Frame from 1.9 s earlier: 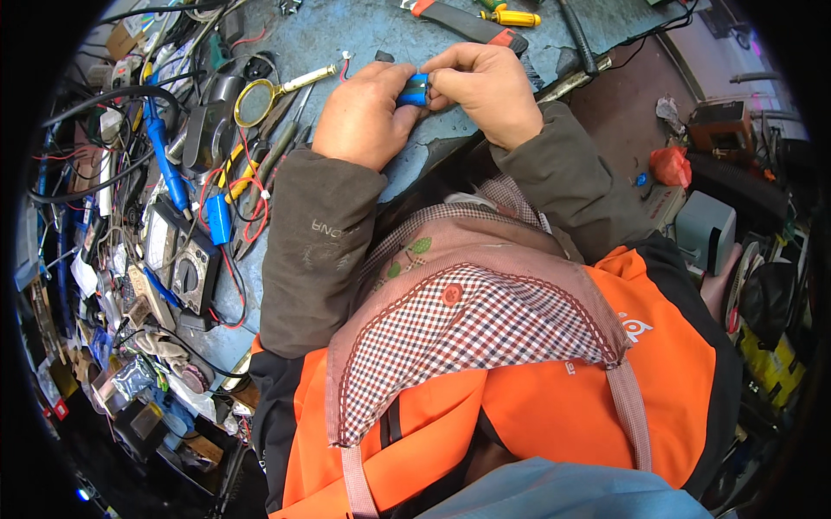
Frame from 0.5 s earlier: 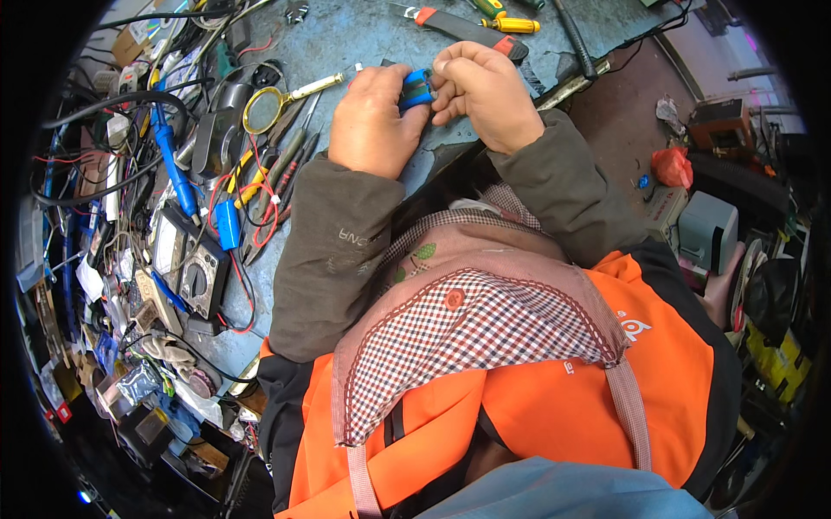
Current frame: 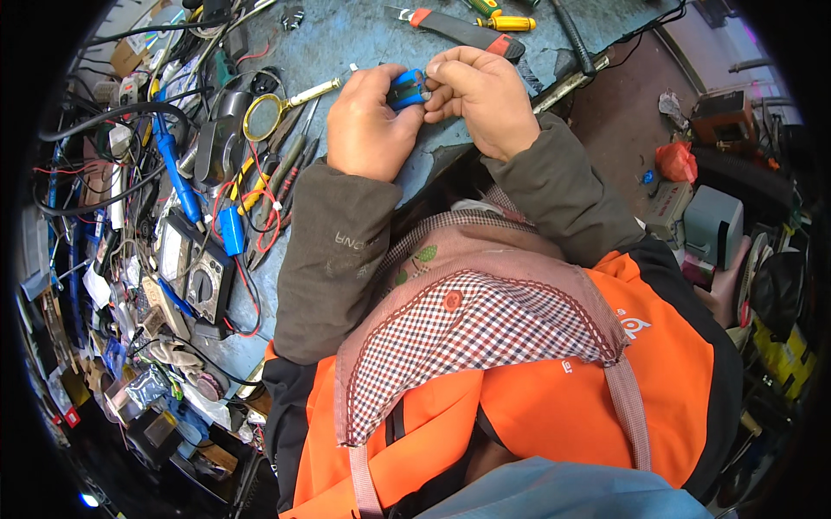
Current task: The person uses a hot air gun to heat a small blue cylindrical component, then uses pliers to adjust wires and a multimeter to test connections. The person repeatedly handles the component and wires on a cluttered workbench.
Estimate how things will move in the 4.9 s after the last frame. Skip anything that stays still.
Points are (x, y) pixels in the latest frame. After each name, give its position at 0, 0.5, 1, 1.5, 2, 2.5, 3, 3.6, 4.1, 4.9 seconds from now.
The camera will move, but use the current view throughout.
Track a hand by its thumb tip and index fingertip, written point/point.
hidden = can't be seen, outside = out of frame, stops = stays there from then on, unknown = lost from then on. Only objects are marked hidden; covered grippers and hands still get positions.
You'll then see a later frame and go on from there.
blue two-cell battery pack with connector wires: (406, 90) (408, 90) (422, 86) (435, 85) (380, 66) (383, 76) (382, 85) stops
left hand: (412, 107)/(402, 75) (413, 105)/(402, 72) (421, 101)/(414, 77) (428, 105)/(422, 76) (405, 78)/(378, 52) (398, 89)/(379, 56) (390, 98)/(378, 70) (390, 98)/(375, 79) stops
right hand: (434, 65)/(427, 74) (433, 23)/(424, 26) outside outside (409, 50)/(399, 35) (408, 83)/(404, 66) (410, 92)/(408, 79) (411, 94)/(414, 82) (412, 94)/(411, 75) (411, 93)/(414, 89)

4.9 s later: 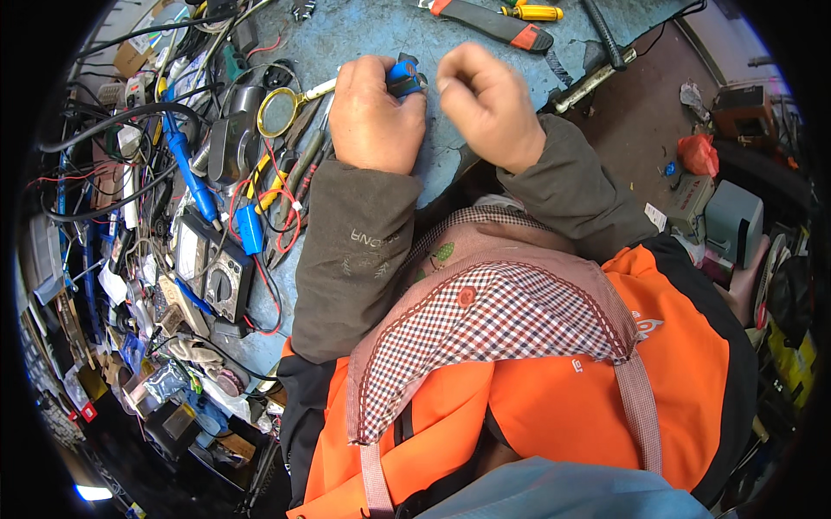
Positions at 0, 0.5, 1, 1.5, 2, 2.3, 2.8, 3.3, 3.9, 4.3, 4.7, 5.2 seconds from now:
blue two-cell battery pack with connector wires: (404, 77) (410, 80) (412, 80) (385, 60) (394, 74) (416, 70) (415, 73) (411, 74) (417, 77) (419, 80) stops
left hand: (410, 92)/(394, 70) (411, 94)/(397, 69) (414, 97)/(402, 69) (399, 67)/(379, 39) (399, 84)/(393, 55) (423, 86)/(413, 63) (424, 86)/(412, 64) (421, 86)/(409, 64) (424, 93)/(421, 70) stops
right hand: (436, 86)/(439, 81) (433, 92)/(438, 75) (435, 95)/(438, 75) (464, 62)/(453, 44) (434, 81)/(422, 58) (434, 83)/(426, 56) (434, 84)/(425, 58) (438, 78)/(428, 58) (458, 83)/(456, 75) (462, 83)/(461, 82) (461, 81)/(466, 81) (468, 87)/(467, 85)

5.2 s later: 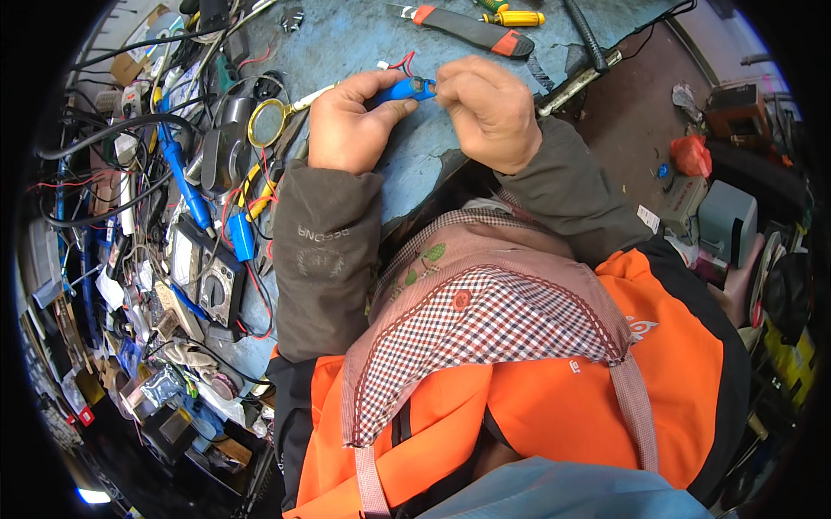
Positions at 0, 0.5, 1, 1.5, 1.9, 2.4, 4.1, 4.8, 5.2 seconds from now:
blue two-cell battery pack with connector wires: (406, 91) (405, 90) (402, 90) (399, 90) (388, 80) (430, 104) (400, 132) stops
red multimeter probe with lead: hidden hidden hidden hidden hidden (284, 210) (284, 210) (286, 231) (310, 289)
black multimeter probe with lead: hidden hidden hidden hidden hidden hidden (302, 194) (302, 194) (334, 223)
left hand: (412, 105)/(406, 79) (412, 105)/(404, 81) (407, 106)/(401, 79) (407, 104)/(397, 79) (401, 94)/(388, 76) (411, 110)/(413, 93) (259, 219)/(244, 213) (235, 288)/(244, 277) (316, 387)/(316, 368)
right hand: (449, 95)/(446, 93) (440, 96)/(449, 88) (445, 88)/(435, 70) (443, 91)/(445, 83) (449, 92)/(448, 84) (408, 6)/(411, 9) (451, 165)/(435, 159) (352, 236)/(340, 229) (325, 243)/(296, 245)

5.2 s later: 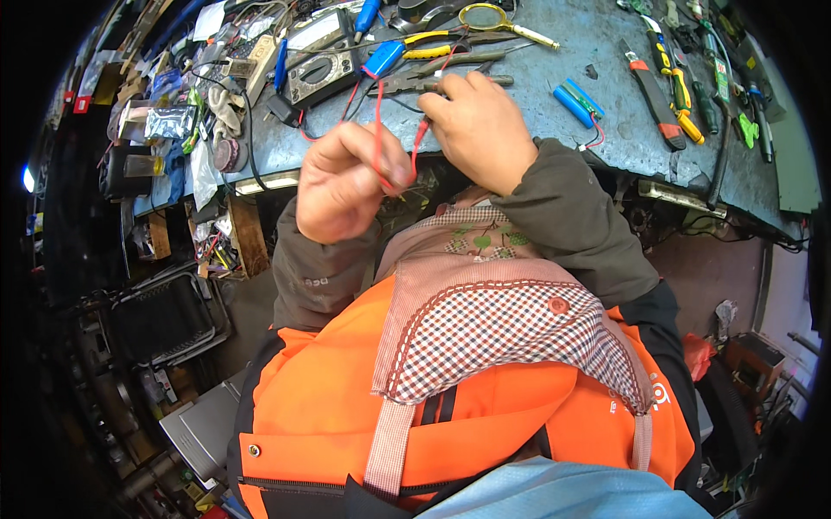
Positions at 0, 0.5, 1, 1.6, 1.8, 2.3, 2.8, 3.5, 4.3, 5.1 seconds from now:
blue two-cell battery pack with connector wires: (578, 103) (578, 103) (581, 105) (512, 101) (512, 101) (512, 101) (512, 101) (512, 101) (512, 101) (468, 122)
blue shrink-wrapped battery pack: (383, 58) (383, 58) (383, 58) (383, 58) (394, 53) (304, 65) (229, 7) hidden hidden hidden
red multimeter probe with lead: (426, 119) (552, 193) (566, 221) (587, 211) (540, 168) (487, 174) (452, 184) (447, 169) (441, 152) (493, 206)
black multimeter probe with lead: (493, 99) (521, 159) (550, 154) (578, 150) hidden hidden hidden hidden hidden (503, 153)
left hand: (361, 177)/(375, 167) (371, 106)/(374, 60) (544, 99)/(580, 79) (461, 73)/(447, 55) (383, 70)/(379, 65) (293, 67)/(322, 53) (224, 2)/(226, 8) outside outside (466, 139)/(458, 112)
right hand: (443, 120)/(424, 99) (503, 163)/(514, 145) (570, 227)/(579, 216) (574, 187)/(572, 166) (527, 158)/(518, 132) (488, 158)/(470, 139) (450, 165)/(435, 151) (454, 158)/(445, 143) (451, 149)/(431, 124) (476, 199)/(476, 174)

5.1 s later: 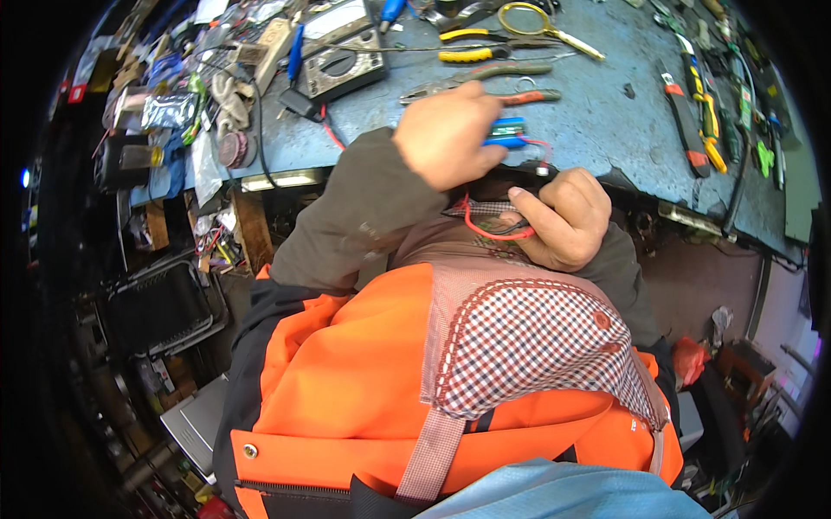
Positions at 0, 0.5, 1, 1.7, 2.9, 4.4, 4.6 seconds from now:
blue two-cell battery pack with connector wires: (503, 132) (405, 128) stops
red multimeter probe with lead: (530, 230) (453, 219) (512, 144) (495, 135) (352, 190) (337, 154) (341, 153)
black multimeter probe with lead: (545, 176) (423, 196) (316, 159) (319, 161) (526, 152) (471, 127) (469, 125)
left hand: (497, 149)/(490, 119) (426, 196)/(436, 171) (325, 142)/(327, 120) (329, 147)/(327, 132) (360, 177)/(361, 155) (357, 144)/(352, 137) (359, 143)/(354, 137)
right hand: (510, 218)/(517, 196) (444, 226)/(411, 215) (511, 126)/(497, 115) (470, 128)/(472, 111) (509, 133)/(492, 116) (460, 129)/(458, 125) (458, 129)/(459, 125)

